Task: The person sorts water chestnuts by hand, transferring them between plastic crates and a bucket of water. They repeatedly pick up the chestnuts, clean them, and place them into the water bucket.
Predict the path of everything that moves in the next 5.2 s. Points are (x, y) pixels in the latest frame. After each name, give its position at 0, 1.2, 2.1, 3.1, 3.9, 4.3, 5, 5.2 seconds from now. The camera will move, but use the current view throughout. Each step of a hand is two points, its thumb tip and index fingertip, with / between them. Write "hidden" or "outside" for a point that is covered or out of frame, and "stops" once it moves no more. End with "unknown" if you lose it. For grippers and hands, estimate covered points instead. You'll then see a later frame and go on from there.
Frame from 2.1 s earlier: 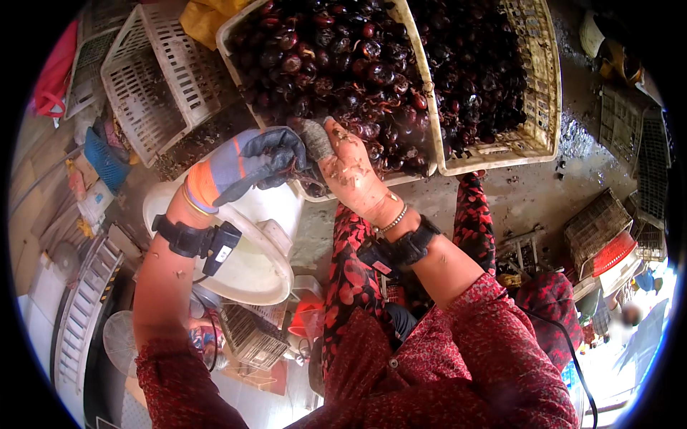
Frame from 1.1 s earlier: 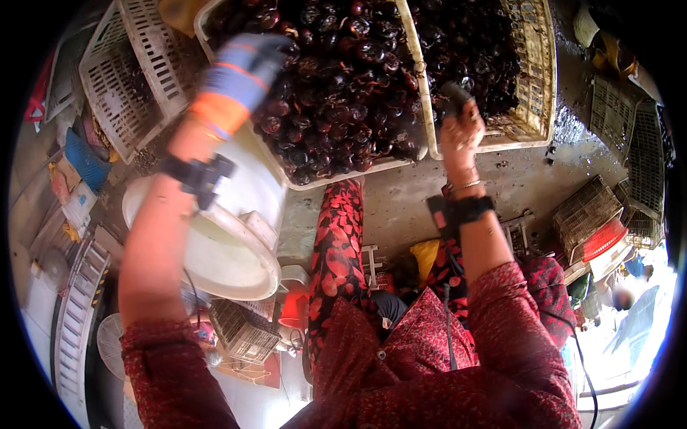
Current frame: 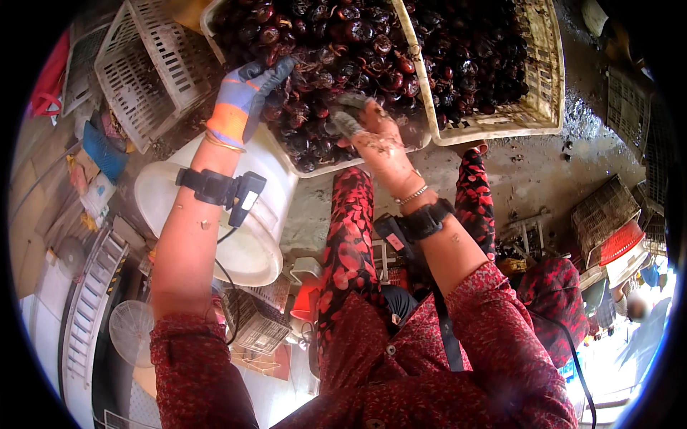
left hand: (287, 70)/(287, 69) (301, 82)/(303, 73) (307, 97)/(309, 84) (379, 54)/(384, 37) (343, 39)/(358, 13) (358, 54)/(353, 33) (273, 48)/(280, 19) (184, 42)/(187, 12)
right hand: (339, 134)/(343, 111) (399, 135)/(402, 132) (365, 153)/(357, 145) (371, 80)/(397, 58) (339, 102)/(338, 73) (359, 105)/(344, 77) (423, 132)/(411, 122) (446, 150)/(438, 148)

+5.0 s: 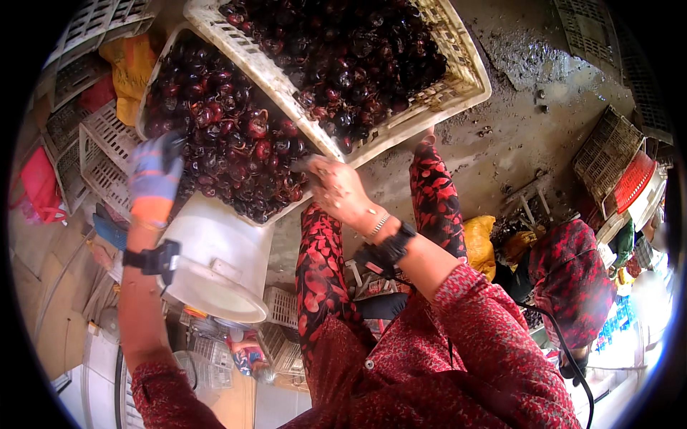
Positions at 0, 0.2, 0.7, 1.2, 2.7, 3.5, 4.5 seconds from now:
left hand: (174, 157)/(167, 134) (120, 177)/(111, 156) (383, 53)/(366, 38) (399, 56)/(386, 42) outside (210, 127)/(229, 105) (219, 119)/(193, 94)
right hand: (313, 174)/(300, 168) (348, 179)/(344, 177) (363, 173)/(361, 164) (370, 170)/(369, 159) (404, 123)/(405, 118) (369, 137)/(361, 115) (364, 140)/(359, 117)

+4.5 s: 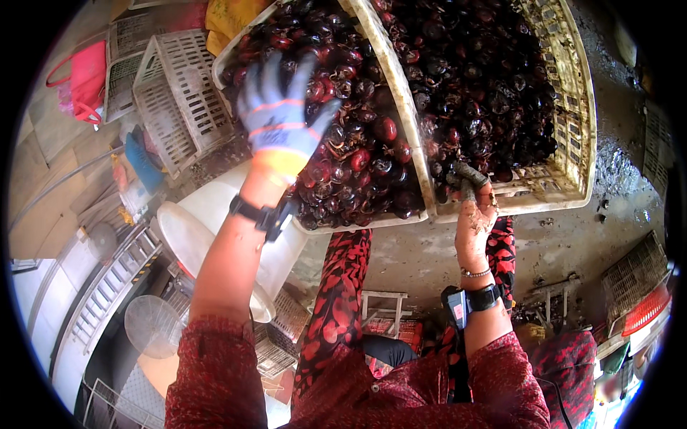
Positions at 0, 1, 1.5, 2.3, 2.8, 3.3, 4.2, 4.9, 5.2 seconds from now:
left hand: (330, 102)/(316, 58) (272, 73)/(262, 48) (224, 53)/(227, 52) (228, 58)/(220, 47) (369, 71)/(347, 33) (347, 62)/(346, 34) (364, 96)/(360, 74) (262, 69)/(241, 39) (379, 52)/(364, 26)
right hand: (465, 196)/(469, 171) (465, 198)/(463, 170) (460, 201)/(461, 174) (459, 201)/(460, 175) (457, 202)/(456, 174) (445, 196)/(442, 179) (450, 204)/(447, 176) stops

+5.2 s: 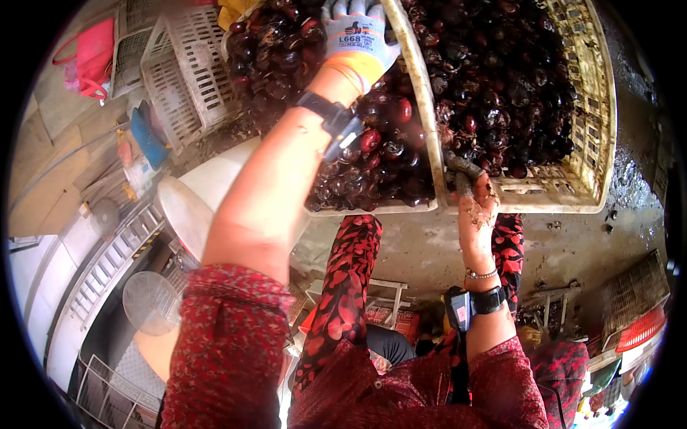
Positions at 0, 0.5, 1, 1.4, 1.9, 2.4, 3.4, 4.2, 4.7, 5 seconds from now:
left hand: (404, 29)/(390, 2) (313, 32)/(301, 13) (295, 17)/outside outside (408, 96)/(413, 25) (422, 129)/(437, 90) (330, 165)/(323, 156) (296, 172)/(284, 162) (409, 126)/(406, 89) (403, 122)/(401, 105)
right hand: (465, 192)/(466, 168) (467, 193)/(470, 171) (470, 191)/(472, 165) (465, 184)/(466, 164) (461, 188)/(468, 168) (432, 174)/(441, 147) (392, 199)/(376, 168) (420, 185)/(408, 151) (429, 166)/(427, 147) (451, 169)/(456, 152)

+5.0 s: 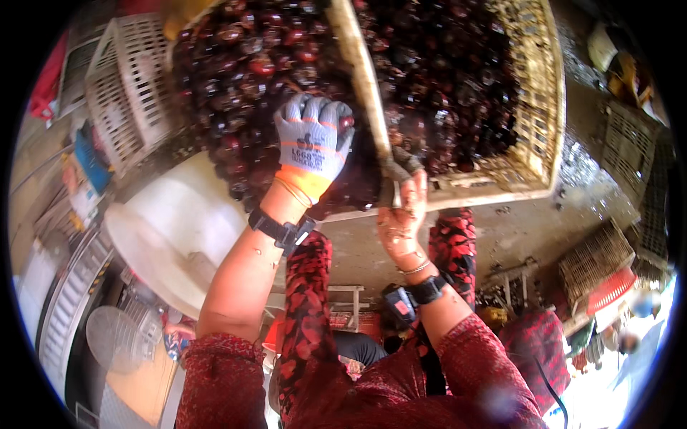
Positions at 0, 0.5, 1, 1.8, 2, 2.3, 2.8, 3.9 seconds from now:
left hand: (348, 130)/(346, 113) (277, 178)/(282, 160) (304, 183)/(315, 154) (439, 177)/(445, 163) (436, 163)/(438, 158) (419, 59)/(428, 57) (406, 170)/(413, 160) (443, 167)/(449, 154)
right hand: (401, 172)/(404, 154) (407, 167)/(409, 144) (410, 176)/(420, 151) (466, 177)/(480, 152) (466, 177)/(475, 156) (473, 177)/(484, 151) (494, 170)/(494, 154) (484, 175)/(486, 155)

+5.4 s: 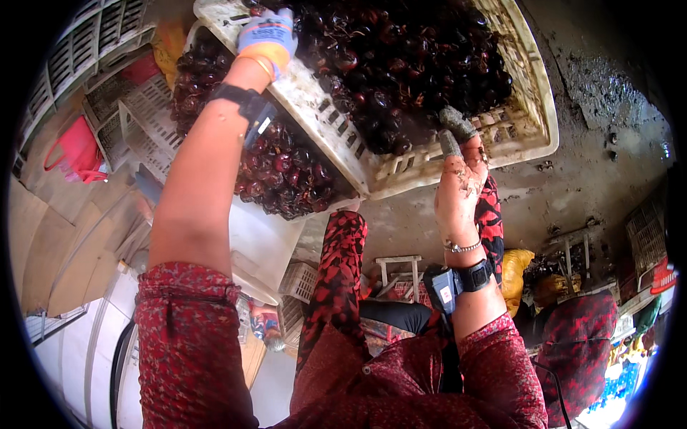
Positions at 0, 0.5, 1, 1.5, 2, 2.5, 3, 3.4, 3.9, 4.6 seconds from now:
left hand: (294, 36)/(287, 11) (347, 88)/(328, 80) (417, 85)/(416, 64) (375, 22)/(385, 12) (381, 54)/(380, 43) (390, 46)/(403, 41) (425, 96)/(435, 67) (422, 87)/(417, 67) (458, 129)/(468, 109) (437, 163)/(449, 136)
right hand: (447, 154)/(452, 117) (452, 142)/(455, 120) (456, 131)/(459, 112) (460, 136)/(464, 112) (443, 138)/(439, 116) (440, 138)/(437, 121) (427, 140)/(422, 126) (430, 147)/(424, 126) (465, 152)/(470, 130) (472, 128)/(433, 114)

